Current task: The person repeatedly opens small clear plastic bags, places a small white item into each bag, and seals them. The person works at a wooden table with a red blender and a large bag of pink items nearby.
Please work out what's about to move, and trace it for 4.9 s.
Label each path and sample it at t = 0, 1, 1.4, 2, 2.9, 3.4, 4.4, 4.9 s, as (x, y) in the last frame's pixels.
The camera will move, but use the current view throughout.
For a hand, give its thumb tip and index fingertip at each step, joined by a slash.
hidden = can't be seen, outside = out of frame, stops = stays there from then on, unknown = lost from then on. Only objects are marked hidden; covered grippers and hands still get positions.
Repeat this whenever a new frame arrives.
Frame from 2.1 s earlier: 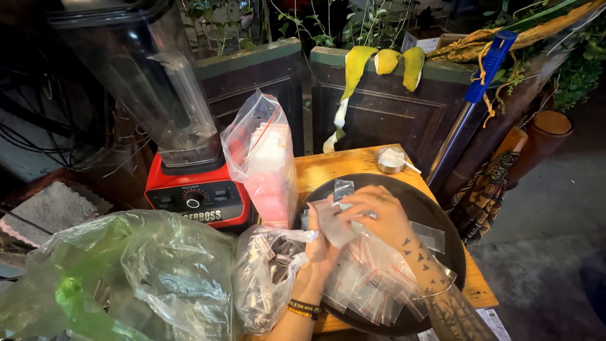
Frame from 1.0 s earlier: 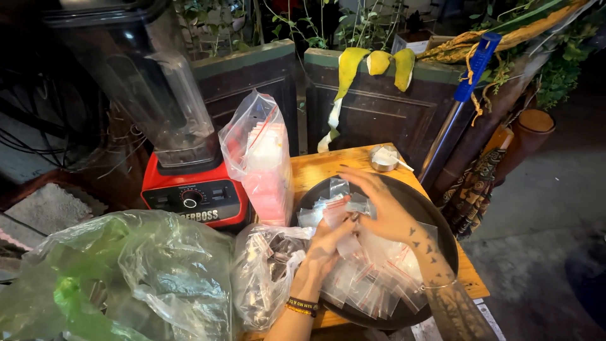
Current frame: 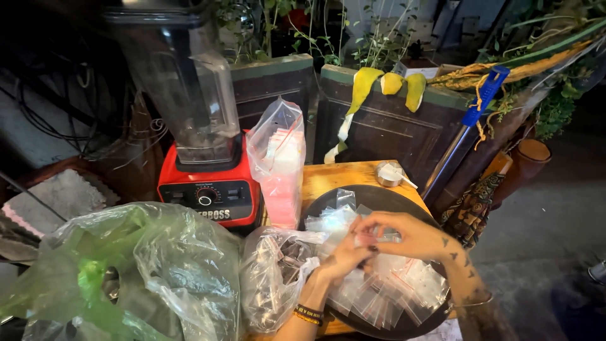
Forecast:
stack of small clear zip bags: (365, 241) (276, 95) (278, 133) hidden hidden hidden hidden hidden
left hand: (375, 251)/(361, 219) (366, 231)/(360, 201) (364, 232)/(360, 202) (276, 193)/(260, 154) (270, 177)/(263, 178) (278, 175)/(264, 159) (378, 310)/(342, 254) (358, 246)/(342, 219)
right hand: (369, 248)/(355, 233) (292, 83)/(310, 83) (285, 130)/(292, 120) (279, 156)/(282, 121) (282, 131)/(277, 123) (278, 154)/(287, 125) (416, 301)/(423, 251) (380, 227)/(385, 209)

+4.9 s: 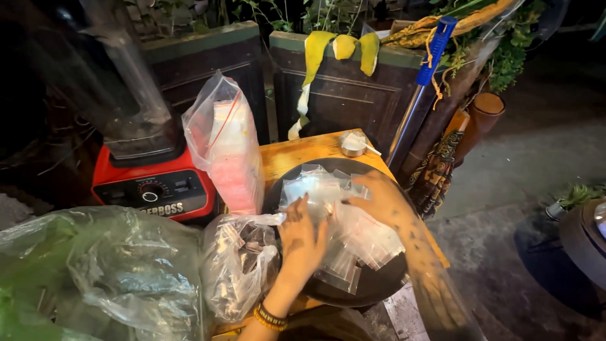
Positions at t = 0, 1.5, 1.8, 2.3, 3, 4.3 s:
stack of small clear zip bags: hidden (312, 204) (308, 200) (302, 192) stops
left hand: (324, 222)/(307, 197) (315, 183)/(326, 197) (281, 188)/(287, 192) (290, 187)/(286, 176) (293, 191)/(282, 184) (302, 194)/(296, 188)
right hand: (345, 200)/(350, 181) (325, 210)/(328, 206) (331, 198)/(335, 198) (345, 172)/(345, 170) (339, 179)/(343, 177) (342, 178)/(337, 174)

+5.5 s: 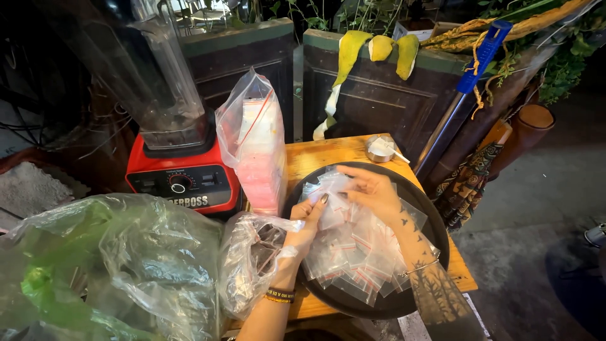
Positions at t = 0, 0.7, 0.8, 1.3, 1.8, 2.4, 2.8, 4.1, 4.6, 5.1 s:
stack of small clear zip bags: (328, 202) (326, 196) (324, 196) (326, 203) (318, 196) (325, 196) (323, 191) (322, 194) (327, 201) (334, 213)
left hand: (323, 201)/(329, 204) (317, 201)/(323, 200) (322, 195)/(325, 192) (307, 189)/(332, 188) (333, 192)/(329, 206) (323, 201)/(328, 196) (315, 203)/(321, 202) (321, 200)/(328, 205) (326, 208)/(322, 220) (329, 192)/(343, 202)
right hand: (342, 197)/(340, 168) (350, 186)/(350, 160) (349, 189)/(349, 159) (347, 198)/(335, 175) (367, 179)/(366, 151) (360, 180)/(358, 180) (357, 180)/(367, 192) (356, 176)/(352, 165) (350, 183)/(345, 183) (344, 211)/(340, 214)

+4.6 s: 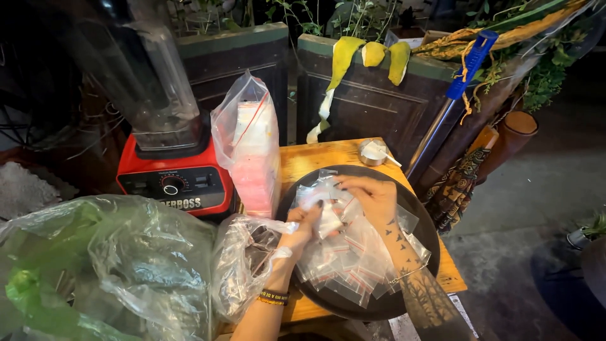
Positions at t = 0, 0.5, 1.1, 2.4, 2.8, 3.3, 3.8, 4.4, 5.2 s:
stack of small clear zip bags: (320, 204) (327, 215) (329, 205) (310, 213) (289, 202) (286, 201) (288, 202) (298, 194) (294, 202)
left hand: (318, 211)/(315, 223) (322, 194)/(336, 205) (336, 212)/(337, 222) (312, 197)/(322, 195) (289, 187)/(302, 194) (283, 188)/(299, 193) (287, 192)/(299, 188) (308, 188)/(305, 176) (303, 199)/(311, 191)
right hand: (343, 185)/(338, 185) (337, 214)/(333, 217) (349, 183)/(356, 168) (321, 249)/(308, 182) (355, 188)/(357, 171) (316, 208)/(318, 189) (348, 176)/(351, 175) (324, 194)/(323, 195) (346, 200)/(341, 198)

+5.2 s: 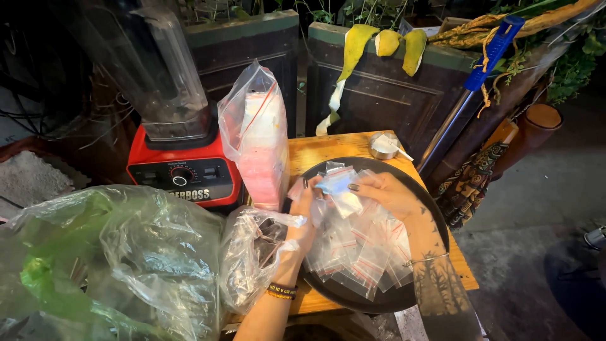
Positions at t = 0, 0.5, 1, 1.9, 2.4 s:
stack of small clear zip bags: (301, 191) (308, 192) (315, 195) (396, 176) (399, 192)
left hand: (310, 188)/(319, 181) (311, 190)/(322, 181) (314, 186)/(334, 186) (391, 168)/(398, 158) (413, 188)/(400, 179)
right hand: (353, 190)/(348, 188) (352, 195)/(344, 181) (357, 187)/(360, 187) (412, 193)/(406, 130) (424, 215)/(376, 163)

